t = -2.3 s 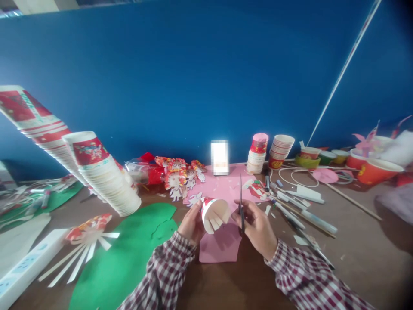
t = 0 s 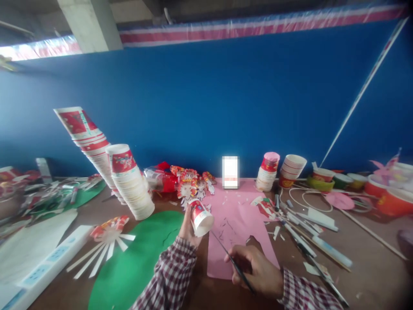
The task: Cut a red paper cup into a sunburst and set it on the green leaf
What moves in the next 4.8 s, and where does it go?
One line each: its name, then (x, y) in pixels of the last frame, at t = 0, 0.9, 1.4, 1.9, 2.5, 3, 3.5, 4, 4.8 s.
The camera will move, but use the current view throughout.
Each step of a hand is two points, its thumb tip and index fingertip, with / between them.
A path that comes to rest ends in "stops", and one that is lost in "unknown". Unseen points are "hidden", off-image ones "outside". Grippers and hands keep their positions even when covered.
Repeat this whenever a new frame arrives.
red and white paper cup with slits: (201, 218) (201, 215) (202, 214) (205, 215) (207, 215) (209, 217) stops
black-handled scissors: (232, 260) (234, 259) (225, 248) (227, 251) (228, 252) (228, 253) (228, 253) (228, 251) (228, 249)
left hand: (190, 204)/(200, 204) (191, 205)/(199, 202) (192, 205)/(200, 203) (199, 207)/(205, 204) (200, 208)/(203, 203) (204, 209)/(205, 205) (206, 210)/(206, 207) (206, 210)/(206, 207) (201, 207)/(207, 205)
right hand: (232, 280)/(226, 264) (235, 278)/(227, 261) (222, 260)/(219, 252) (224, 263)/(220, 251) (223, 262)/(219, 251) (223, 258)/(220, 250) (222, 260)/(219, 251) (223, 259)/(219, 250) (222, 254)/(221, 251)

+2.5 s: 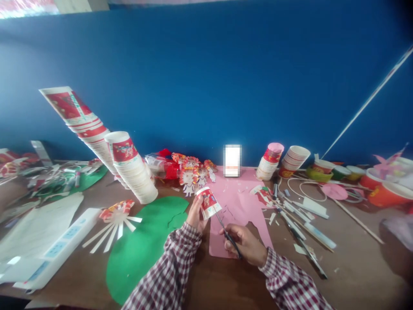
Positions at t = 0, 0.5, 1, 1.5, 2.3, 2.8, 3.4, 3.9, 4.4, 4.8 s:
red and white paper cup with slits: (208, 202) (211, 204) (212, 205) (212, 205) (212, 204) (212, 204) (213, 204) (215, 207) stops
right hand: (224, 244)/(220, 234) (224, 241)/(220, 233) (223, 243)/(219, 234) (224, 241)/(220, 233) (224, 238)/(222, 234) (224, 240)/(223, 235) (224, 239)/(223, 236) (224, 236)/(223, 233) stops

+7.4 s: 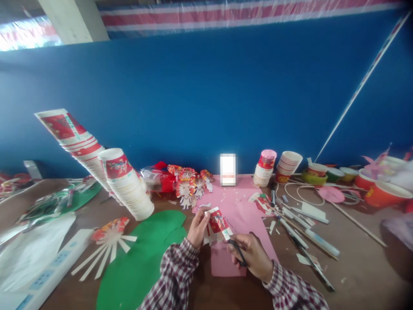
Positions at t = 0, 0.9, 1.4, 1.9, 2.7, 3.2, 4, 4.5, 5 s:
red and white paper cup with slits: (219, 224) (207, 215) (205, 218) (207, 218) (210, 220) (209, 220) (210, 221) (211, 220) (214, 222)
black-handled scissors: (233, 243) (230, 248) (228, 251) (231, 251) stops
left hand: (209, 213)/(211, 211) (197, 206)/(200, 202) (198, 207)/(200, 204) (199, 207)/(203, 204) (203, 210)/(204, 205) (203, 210)/(204, 205) (203, 209)/(205, 206) (200, 208)/(202, 206) (205, 209)/(206, 207)
right hand: (227, 248)/(227, 249) (226, 255)/(223, 252) (226, 261)/(222, 257) (227, 258)/(224, 255) (226, 255)/(224, 253) (225, 254)/(225, 254) (225, 257)/(226, 257) (224, 255)/(225, 254) (225, 255)/(224, 252)

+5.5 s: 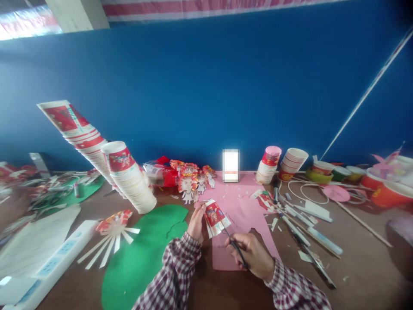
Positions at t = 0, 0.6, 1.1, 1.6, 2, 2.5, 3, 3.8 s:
red and white paper cup with slits: (216, 218) (219, 221) (219, 221) (220, 221) (220, 222) (220, 222) (215, 217) (199, 214)
left hand: (207, 204)/(208, 202) (210, 208)/(211, 206) (210, 207)/(211, 206) (210, 208)/(211, 206) (211, 209)/(213, 208) (212, 210)/(214, 208) (206, 205)/(207, 203) (189, 200)/(199, 199)
right hand: (226, 248)/(227, 248) (228, 246)/(225, 243) (228, 245)/(226, 245) (230, 244)/(226, 243) (230, 244)/(227, 243) (232, 242)/(234, 248) (229, 247)/(228, 248) (227, 267)/(234, 252)

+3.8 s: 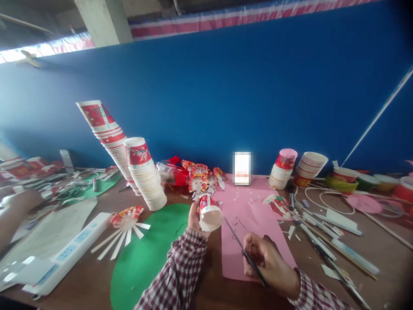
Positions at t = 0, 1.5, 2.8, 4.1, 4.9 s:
red and white paper cup with slits: (210, 213) (217, 208) (219, 206) stops
black-handled scissors: (245, 252) (252, 223) (253, 223) (246, 231) (245, 231)
left hand: (201, 198)/(210, 198) (206, 199)/(213, 197) (211, 197)/(217, 194) (211, 196)/(219, 194) (208, 196)/(215, 193)
right hand: (241, 270)/(248, 256) (249, 228)/(248, 214) (249, 229)/(251, 212) (242, 239)/(244, 229) (242, 240)/(241, 229)

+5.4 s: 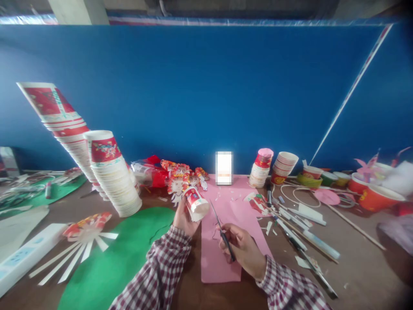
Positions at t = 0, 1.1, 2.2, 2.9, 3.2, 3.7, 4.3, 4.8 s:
red and white paper cup with slits: (197, 204) (201, 205) (206, 208) stops
left hand: (188, 196)/(196, 194) (196, 197)/(201, 195) (201, 200)/(207, 199) (202, 200)/(207, 199) (202, 200)/(207, 199) (201, 200)/(203, 196) stops
right hand: (220, 242)/(219, 230) (218, 247)/(216, 238) (220, 244)/(217, 236) (220, 244)/(216, 235) (220, 243)/(217, 236) (220, 242)/(219, 238) stops

